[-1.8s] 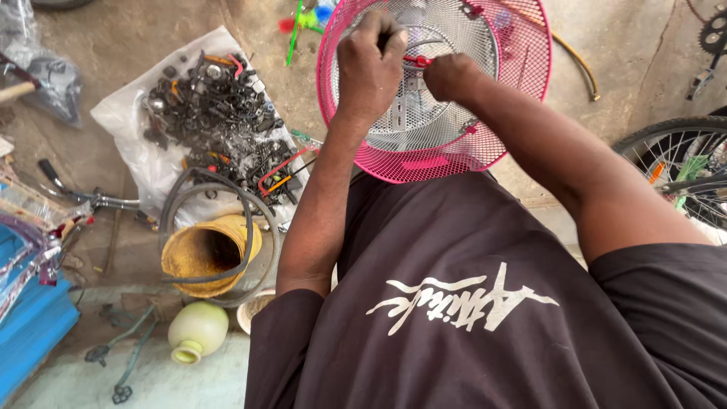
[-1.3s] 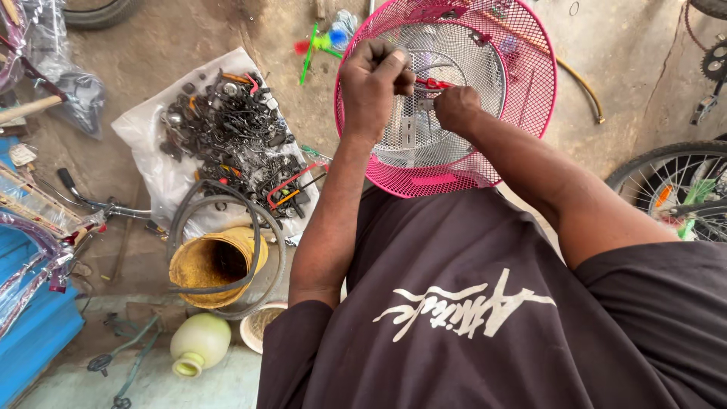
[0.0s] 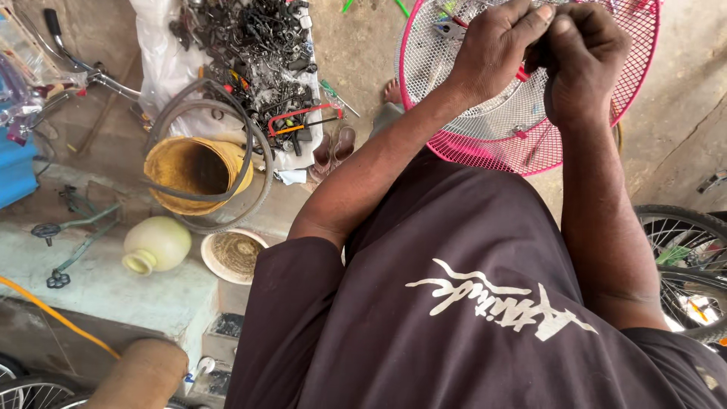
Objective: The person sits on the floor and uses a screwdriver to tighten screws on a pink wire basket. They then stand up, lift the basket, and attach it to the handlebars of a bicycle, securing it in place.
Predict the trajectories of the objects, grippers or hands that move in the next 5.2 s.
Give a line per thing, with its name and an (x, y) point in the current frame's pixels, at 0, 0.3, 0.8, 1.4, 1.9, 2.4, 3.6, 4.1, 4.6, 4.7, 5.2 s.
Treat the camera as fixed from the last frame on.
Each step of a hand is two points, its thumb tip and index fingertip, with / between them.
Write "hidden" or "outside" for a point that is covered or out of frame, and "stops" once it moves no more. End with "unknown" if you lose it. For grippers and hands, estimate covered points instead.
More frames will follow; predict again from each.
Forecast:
pink wire basket: (525, 68) (525, 68) (525, 68) (525, 68) (525, 68) (525, 68) (531, 56) (529, 53) (523, 52) (526, 56) (503, 77)
small dark metal bracket: (543, 43) (543, 45) (560, 44) (575, 20) (550, 16) (534, 49) hidden hidden hidden (490, 0) (513, 12)
left hand: (544, 7)/(537, 35) outside/(534, 28) (560, 6)/(555, 25) (561, 1)/(549, 25) outside (548, 6)/(553, 11) outside outside outside outside outside/(489, 6)
right hand: (560, 16)/(556, 20) (560, 13)/(556, 15) (578, 16)/(578, 24) (577, 6)/(563, 14) (577, 18)/(581, 6) (526, 32)/(534, 40) unknown

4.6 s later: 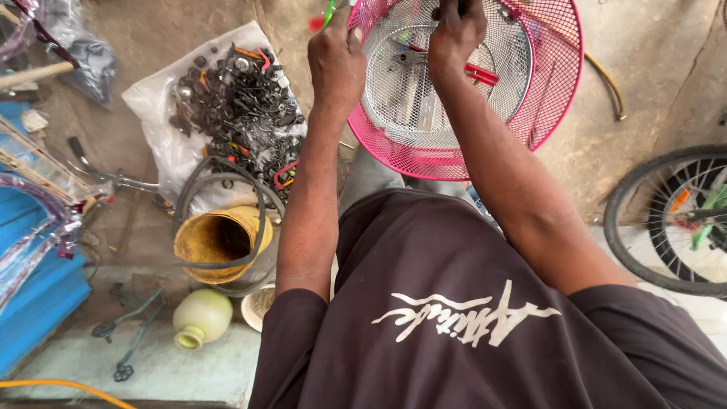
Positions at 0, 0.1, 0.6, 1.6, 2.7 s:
pink wire basket: (463, 73) (467, 76) (455, 97) (441, 93) (452, 87)
small dark metal bracket: hidden (425, 32) (449, 36) (421, 13) hidden
left hand: (359, 29)/(350, 1) (360, 26)/outside (432, 29)/(427, 36) (405, 38)/(410, 30) outside

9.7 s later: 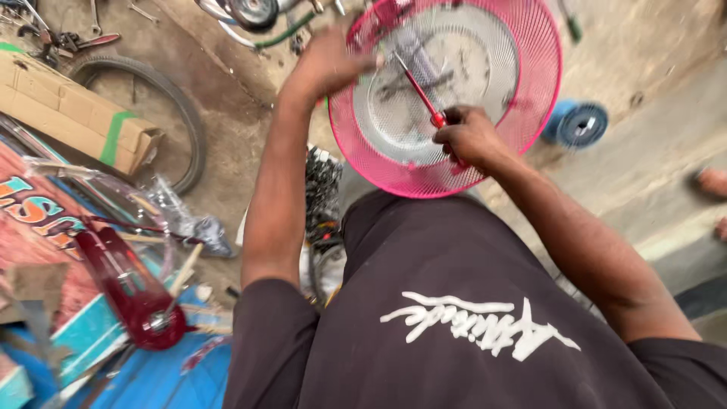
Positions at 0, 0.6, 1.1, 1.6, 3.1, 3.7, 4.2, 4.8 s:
pink wire basket: (445, 91) (460, 105) (455, 107) (454, 110) (454, 106) (456, 102) (462, 102) (469, 101)
red-handled screwdriver: (432, 111) (450, 109) (434, 114) (431, 114) (416, 113) (417, 94) (414, 77) (469, 121)
left hand: (375, 62)/(359, 22) (366, 43)/outside (375, 39)/outside (375, 45)/outside (388, 9)/(386, 17) (394, 7)/(395, 14) (396, 3)/(398, 10) outside/(404, 3)
right hand: (438, 131)/(444, 115) (457, 135)/(466, 118) (440, 142)/(453, 118) (439, 138)/(451, 117) (420, 123)/(424, 123) (420, 101)/(427, 111) (423, 80)/(426, 88) (418, 58)/(428, 65)

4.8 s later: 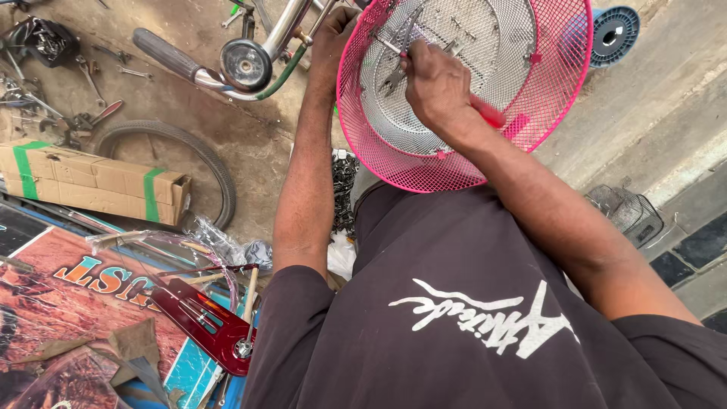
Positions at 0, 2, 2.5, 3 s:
pink wire basket: (463, 80) (460, 42) (438, 67) (439, 118)
red-handled screwdriver: (468, 99) (439, 65) stops
left hand: (366, 7)/(373, 10) (332, 83)/(339, 83) (386, 153)/(392, 154) (409, 194)/(415, 194)
right hand: (402, 57)/(413, 59) (416, 0)/outside (376, 102)/(382, 97) (363, 133)/(374, 128)

